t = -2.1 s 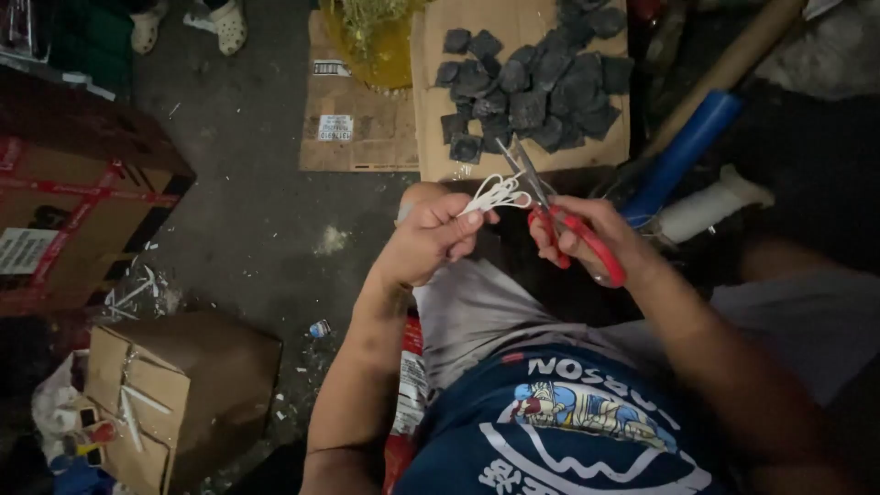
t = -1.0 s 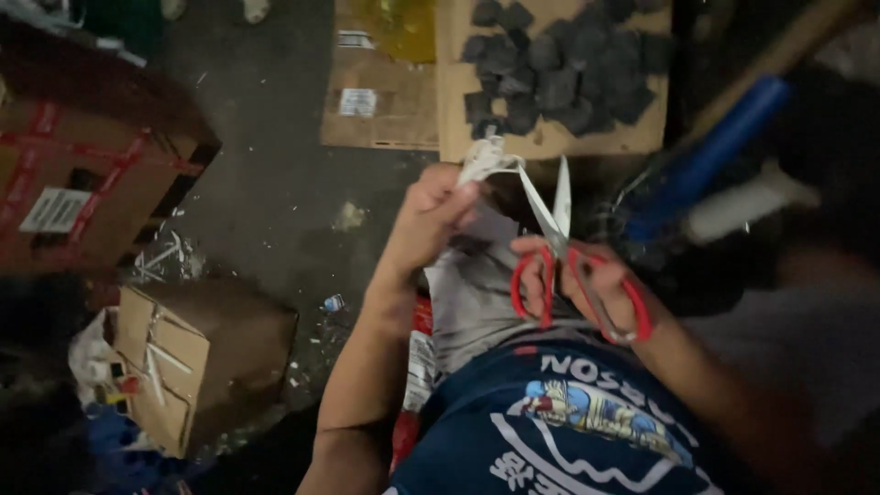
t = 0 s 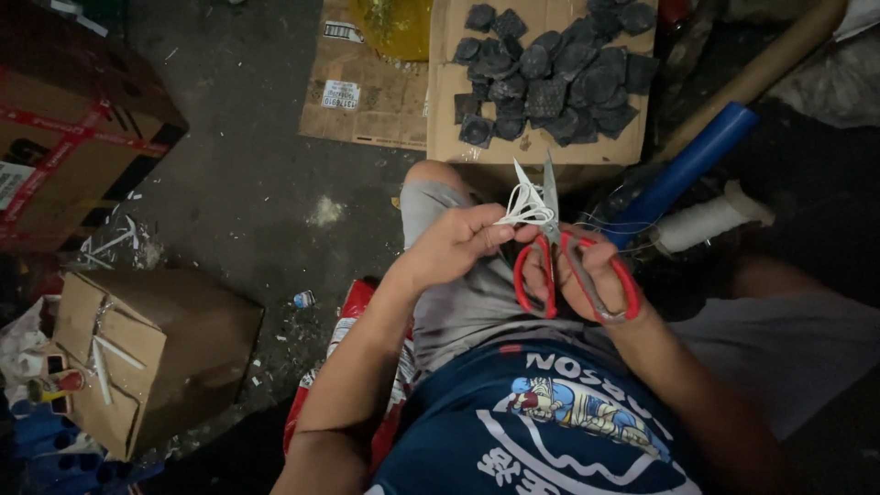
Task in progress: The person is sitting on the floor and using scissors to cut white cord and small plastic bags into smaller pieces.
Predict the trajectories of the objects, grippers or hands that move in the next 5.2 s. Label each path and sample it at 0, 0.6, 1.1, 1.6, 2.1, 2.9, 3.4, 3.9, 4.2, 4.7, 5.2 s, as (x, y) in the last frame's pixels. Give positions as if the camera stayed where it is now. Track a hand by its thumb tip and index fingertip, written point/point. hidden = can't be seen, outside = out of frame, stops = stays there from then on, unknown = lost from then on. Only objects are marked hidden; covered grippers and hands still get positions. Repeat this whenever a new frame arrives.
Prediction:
red-handled scissors: (554, 234) (544, 252) (564, 232) (549, 239) (574, 221) (564, 233) (574, 210) (552, 224) (557, 225) (551, 235) (541, 248)
bundle of white cord: (523, 209) (504, 185) (509, 191) (510, 188) (518, 206) (484, 200) (504, 217) (501, 203) (507, 222) (511, 223) (501, 209)
left hand: (518, 228)/(496, 248) (496, 206)/(488, 210) (496, 208)/(497, 210) (508, 207)/(508, 212) (507, 227)/(504, 232) (463, 219)/(483, 244) (486, 236)/(500, 256) (486, 246)/(499, 252) (485, 236)/(499, 259) (506, 235)/(504, 247) (495, 231)/(500, 226)
right hand: (607, 249)/(520, 234) (578, 256)/(508, 254) (597, 233)/(530, 228) (616, 230)/(517, 262) (610, 220)/(541, 219) (639, 250)/(523, 239) (595, 210)/(539, 227) (589, 225)/(526, 246) (617, 225)/(546, 264) (620, 227)/(509, 246) (609, 243)/(503, 262)

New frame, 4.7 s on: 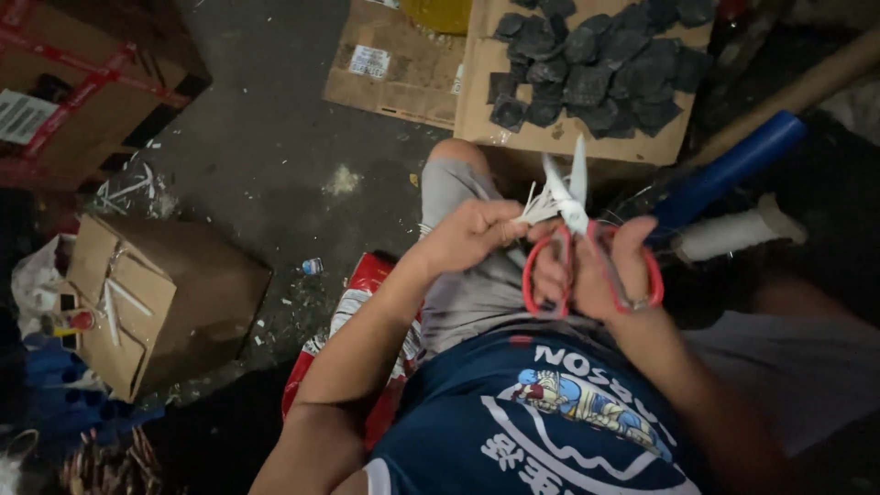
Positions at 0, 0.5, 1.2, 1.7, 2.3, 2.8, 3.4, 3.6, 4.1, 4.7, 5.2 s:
red-handled scissors: (577, 226) (565, 239) (560, 232) (579, 241) (585, 209) (611, 202) (635, 175) (649, 239) (671, 231) (654, 230) (566, 266)
bundle of white cord: (538, 209) (528, 194) (532, 207) (516, 189) (527, 198) (571, 232) (523, 230) (505, 223) (476, 185) (416, 160) (486, 183)
left hand: (531, 221)/(527, 233) (519, 215)/(525, 212) (525, 224)/(525, 223) (511, 203)/(508, 217) (518, 213)/(519, 231) (556, 255)/(541, 273) (531, 257)/(529, 284) (472, 180)/(499, 181) (370, 107)/(390, 114) (452, 155)/(471, 167) (522, 206)/(504, 226)
right hand: (651, 225)/(532, 232) (638, 240)/(523, 249) (625, 231)/(518, 246) (621, 244)/(541, 248) (544, 244)/(557, 187) (557, 252)/(572, 184) (581, 214)/(601, 158) (613, 246)/(625, 190) (639, 241)/(647, 209) (631, 238)/(636, 216) (584, 304)/(532, 260)

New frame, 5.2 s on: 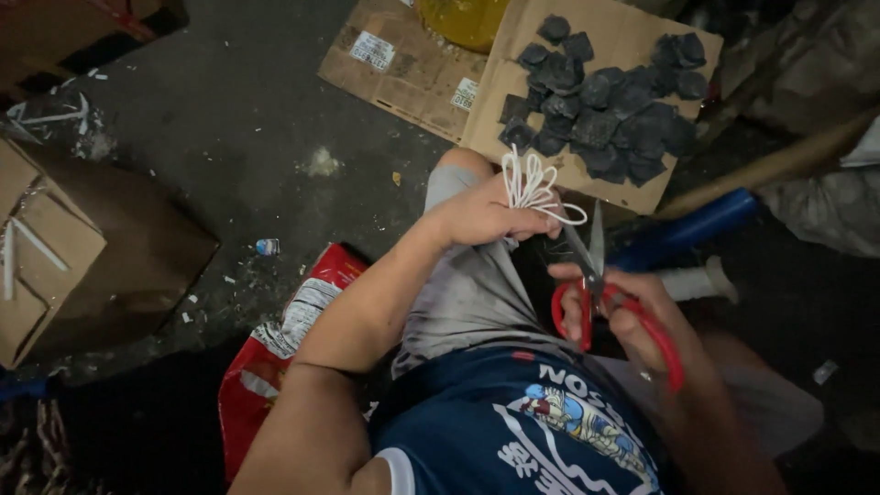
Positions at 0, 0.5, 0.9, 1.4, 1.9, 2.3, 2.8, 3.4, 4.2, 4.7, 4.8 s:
red-handled scissors: (594, 285) (593, 290) (594, 282) (581, 265) (573, 280) (593, 259) (589, 281) (584, 269) (577, 279) stops
bundle of white cord: (529, 193) (549, 207) (555, 223) (543, 233) (546, 210) (569, 227) (547, 200) (560, 237) (549, 219) (550, 219) (551, 226)
left hand: (560, 221)/(539, 237) (561, 232)/(551, 241) (552, 244)/(523, 251) (541, 261)/(525, 276) (539, 227)/(516, 238) (547, 241)/(537, 235) (537, 213)/(525, 217) (540, 244)/(533, 236) (538, 225)/(524, 228) (539, 226)/(516, 234) (541, 233)/(517, 240)
right hand: (617, 322)/(552, 274) (618, 323)/(551, 280) (626, 313)/(551, 279) (600, 286)/(561, 260) (597, 299)/(535, 280) (631, 274)/(549, 257) (618, 289)/(548, 272) (628, 282)/(540, 267) (607, 295)/(554, 310) (600, 295)/(539, 293) (602, 292)/(540, 295)

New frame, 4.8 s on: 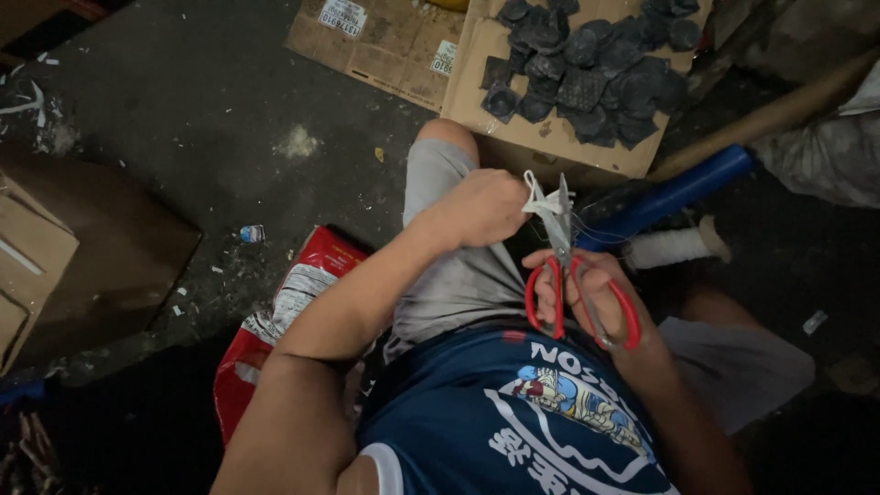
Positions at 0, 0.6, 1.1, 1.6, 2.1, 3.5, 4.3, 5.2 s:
red-handled scissors: (564, 254) (568, 254) (570, 251) (569, 238) (561, 264) (549, 254) (566, 235) (569, 231)
bundle of white cord: (540, 199) (539, 199) (541, 214) (539, 226) (504, 164) (510, 187) (526, 197) (533, 208)
left hand: (530, 207)/(505, 216) (525, 201)/(500, 209) (520, 208)/(512, 206) (524, 234)/(513, 243) (522, 196)/(526, 202) (530, 228)/(513, 238) (545, 225)/(515, 238) (550, 233)/(514, 239)
right hand: (595, 270)/(530, 274) (601, 270)/(533, 275) (615, 254)/(529, 259) (612, 238)/(533, 248) (607, 287)/(520, 263) (588, 265)/(522, 279) (626, 238)/(537, 245) (638, 243)/(532, 254)

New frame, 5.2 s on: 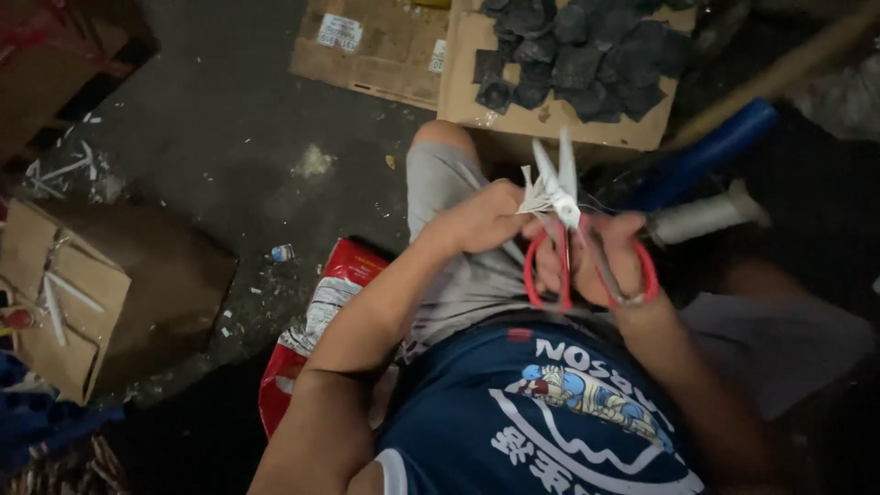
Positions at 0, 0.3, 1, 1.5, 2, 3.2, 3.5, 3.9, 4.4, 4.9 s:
red-handled scissors: (569, 217) (573, 246) (602, 245) (593, 226) (642, 239) hidden hidden hidden hidden hidden
bundle of white cord: (532, 198) (528, 184) (414, 221) (447, 217) stops
clear plastic bag: hidden hidden hidden hidden hidden hidden hidden hidden (690, 213) (720, 135)
left hand: (546, 222)/(513, 232) (540, 204)/(511, 222) (360, 203)/(365, 202) (371, 191)/(343, 182) (459, 137)/(449, 136) (466, 129)/(449, 125) (469, 126)/(456, 124) (468, 124)/(456, 126) (463, 136)/(451, 134) (599, 187)/(605, 149)
right hand: (641, 222)/(535, 245) (630, 237)/(538, 258) (584, 232)/(588, 237) (565, 230)/(587, 220) (626, 242)/(633, 237) (627, 197)/(628, 195) (640, 188)/(635, 196) (647, 191)/(642, 197) (738, 197)/(738, 195) (747, 196)/(754, 191)

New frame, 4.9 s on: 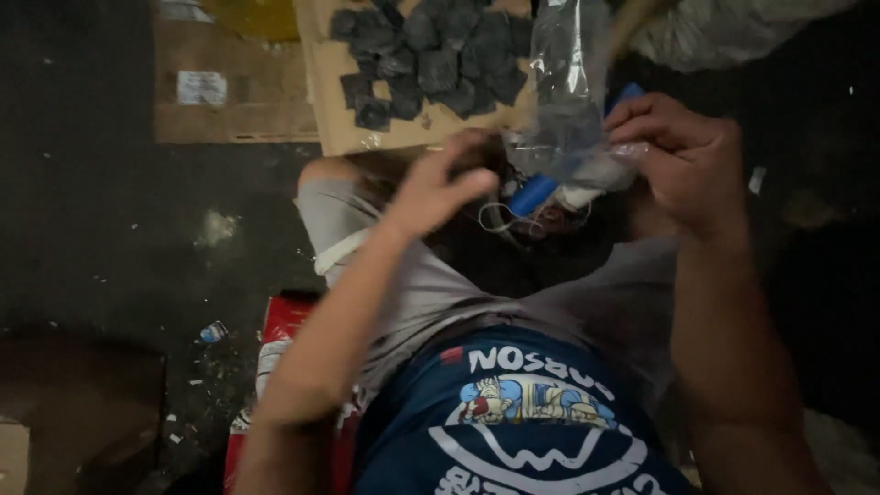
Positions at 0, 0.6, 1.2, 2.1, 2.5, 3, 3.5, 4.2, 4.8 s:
red-handled scissors: hidden hidden hidden (553, 212) (553, 212) (553, 218) (553, 223) (603, 165) (525, 162)
clear plastic bag: (571, 96) (528, 152) (462, 177) (497, 176) (434, 141) (444, 123) (427, 129) (523, 247) (597, 183)
left hand: (485, 173)/(482, 135) (496, 162)/(509, 160) (389, 122)/(395, 110) (457, 158)/(452, 156) (411, 137)/(403, 150) (420, 121)/(417, 132) (390, 136)/(392, 142) (483, 214)/(488, 219) (544, 169)/(543, 173)
right hand: (611, 144)/(614, 138) (584, 107)/(582, 85) (507, 195)/(502, 164) unknown

